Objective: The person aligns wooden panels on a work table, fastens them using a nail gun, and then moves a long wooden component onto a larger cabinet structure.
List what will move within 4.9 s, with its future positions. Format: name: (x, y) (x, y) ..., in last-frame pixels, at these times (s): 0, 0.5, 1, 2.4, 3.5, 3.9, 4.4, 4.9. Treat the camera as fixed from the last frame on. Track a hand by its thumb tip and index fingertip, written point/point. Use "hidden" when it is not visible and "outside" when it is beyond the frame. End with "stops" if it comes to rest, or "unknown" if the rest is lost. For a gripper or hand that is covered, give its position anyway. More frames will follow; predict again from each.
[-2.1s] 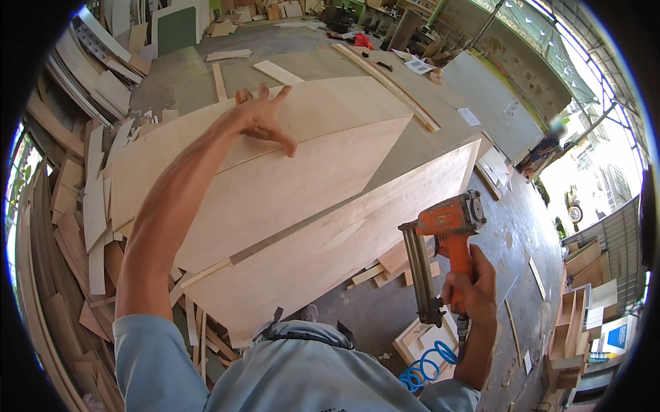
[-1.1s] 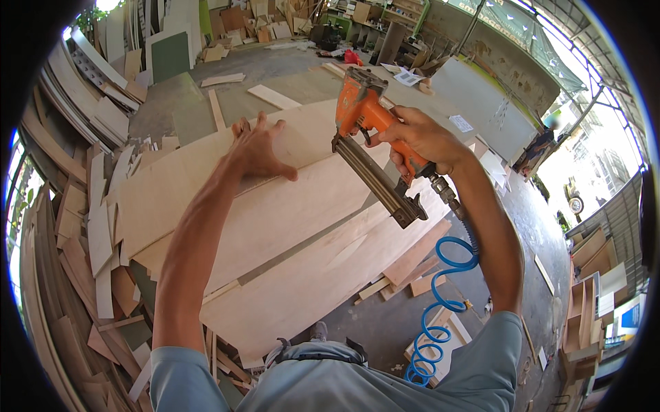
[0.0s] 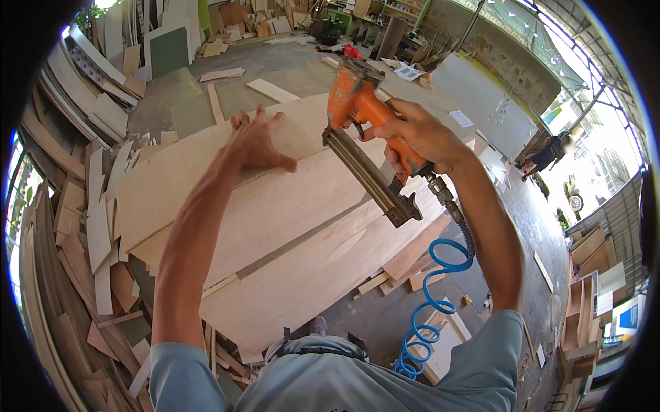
orange pneumatic nail gun with blue hose: (365, 122) (354, 122) (352, 123) (350, 125) (343, 127) (342, 127) (332, 125) (328, 125)
left hand: (288, 170)/(278, 116) (287, 170)/(279, 116) (286, 170)/(278, 115) (142, 247)/(135, 235) (141, 246)/(137, 235) (141, 245)/(137, 234) (143, 244)/(139, 233) (145, 242)/(141, 230)
right hand: (378, 131)/(378, 124) (365, 131)/(364, 124) (366, 133)/(365, 124) (373, 138)/(370, 130) (358, 140)/(355, 131) (358, 140)/(356, 131) (350, 143)/(347, 132) (345, 140)/(339, 130)

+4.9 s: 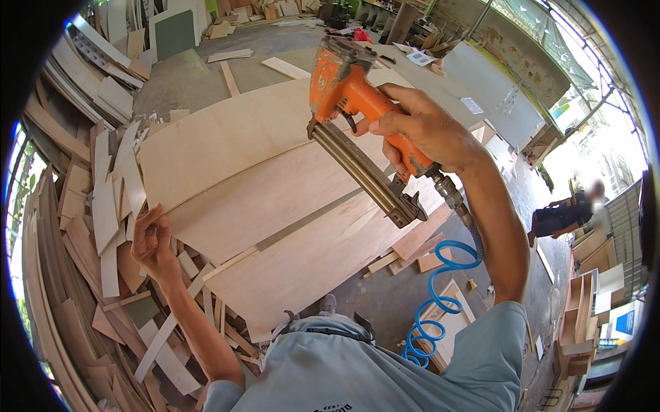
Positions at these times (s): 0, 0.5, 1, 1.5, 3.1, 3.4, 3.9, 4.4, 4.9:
left hand: (163, 219)/(160, 207) (162, 221)/(160, 211) (166, 220)/(161, 209) (168, 220)/(165, 209) (204, 199)/(198, 187) (205, 197)/(200, 186) (207, 196)/(202, 185) (230, 188)/(225, 176) (233, 187)/(228, 176)
right hand: (375, 124)/(366, 113) (371, 128)/(367, 120) (376, 129)/(371, 118) (382, 124)/(375, 112) (372, 128)/(358, 119) (368, 132)/(354, 122) (371, 129)/(356, 118) (375, 133)/(360, 125) (375, 133)/(361, 125)

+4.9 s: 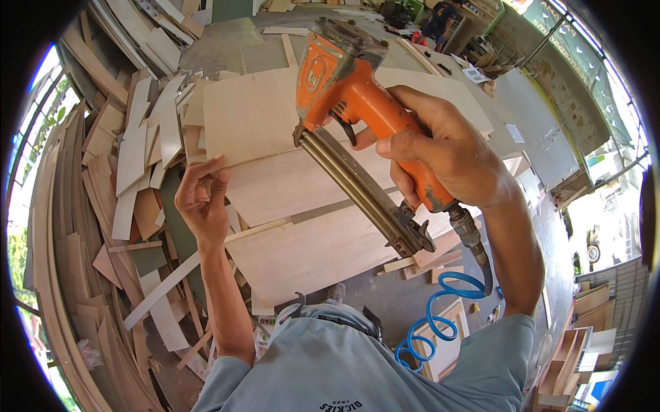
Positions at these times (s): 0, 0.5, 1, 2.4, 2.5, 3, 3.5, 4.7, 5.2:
orange pneumatic nail gun with blue hose: (357, 110) (354, 108) (355, 110) (357, 113) (356, 113) (354, 111) (354, 111) (349, 113) (343, 112)
left hand: (226, 170)/(221, 158) (221, 171)/(218, 158) (243, 158)/(241, 142) (258, 161)/(255, 147) (257, 161)/(255, 148) (270, 156)/(268, 143) (275, 155)/(273, 142) (272, 177)/(282, 146) (267, 178)/(277, 146)
right hand: (384, 143)/(373, 127) (383, 145)/(377, 132) (389, 146)/(373, 125) (382, 143)/(368, 119) (381, 142)/(367, 119) (380, 143)/(363, 119) (379, 142)/(363, 117) (377, 140)/(361, 120) (370, 143)/(355, 125)

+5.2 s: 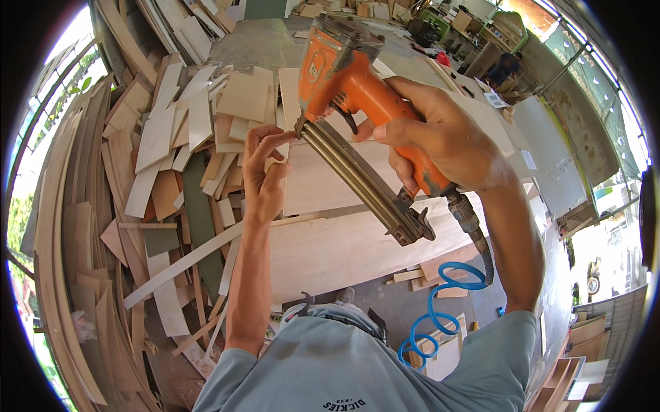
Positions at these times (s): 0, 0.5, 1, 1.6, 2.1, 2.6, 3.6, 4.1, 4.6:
orange pneumatic nail gun with blue hose: (359, 103) (450, 186) (428, 319) (412, 356) (418, 339) (428, 329) (430, 340) (420, 367) (424, 376)
U-shaped plywood cabinet assembly: (311, 167) (311, 167) (445, 145) (498, 178) (512, 177) (363, 146) hidden hidden (542, 252)
left hand: (283, 168)/(295, 138) (274, 139)/(269, 127) (250, 129)/(239, 119) (464, 127)/(464, 124) (480, 136)/(485, 128) (219, 168)/(196, 165) unknown
right hand: (382, 133)/(370, 118) (454, 224)/(460, 187) (420, 329)/(427, 323) (408, 359)/(409, 360) (419, 345)/(418, 344) (426, 332)/(424, 336) (425, 345)/(423, 348) (412, 371)/(409, 374) (419, 377)/(414, 379)

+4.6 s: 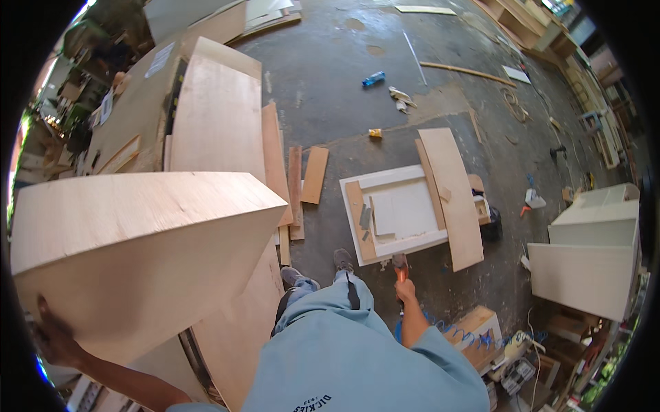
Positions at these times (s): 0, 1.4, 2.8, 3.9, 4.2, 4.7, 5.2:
orange pneumatic nail gun with blue hose: (400, 268) (381, 234) (373, 226) stops
U-shaped plywood cabinet assembly: (150, 257) (243, 254) (231, 218) (255, 98) (273, 74) (282, 39) (279, 39)
left hand: (45, 300)/(45, 318) (202, 288)/(195, 309) (268, 189)/(245, 199) (293, 87)/(275, 86) (311, 60)/(297, 58) (302, 29)/(292, 29) (273, 46)/(274, 48)
right hand: (396, 283)/(399, 285) (375, 246)/(380, 243) (260, 127)/(276, 116) (297, 69)/(293, 57) (320, 59)/(317, 59) (319, 27)/(319, 23) (303, 24)/(303, 23)

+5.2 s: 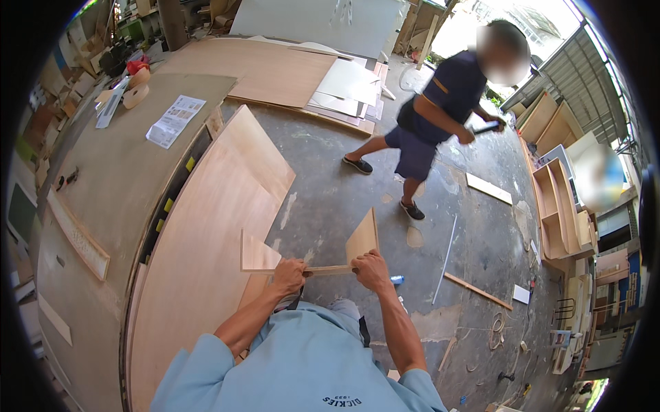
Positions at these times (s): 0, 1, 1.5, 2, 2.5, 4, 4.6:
U-shaped plywood cabinet assembly: (318, 266) (331, 211) (334, 219) (339, 219) (337, 206) stops
long plywood panel with end piece: (206, 237) (206, 237) (206, 237) (206, 237) (206, 237) (206, 237) (206, 257)
left hand: (304, 273)/(304, 273) (333, 220)/(328, 223) (345, 228)/(339, 230) (363, 205)/(349, 202) (354, 183)/(347, 194) (362, 173)/(367, 180) (366, 144)/(367, 147)
right hand: (356, 269)/(357, 268) (452, 274)/(451, 276) (430, 216)/(428, 218) (424, 158)/(423, 161) (397, 121)/(398, 124) (243, 121)/(229, 119) (229, 142)/(214, 143)

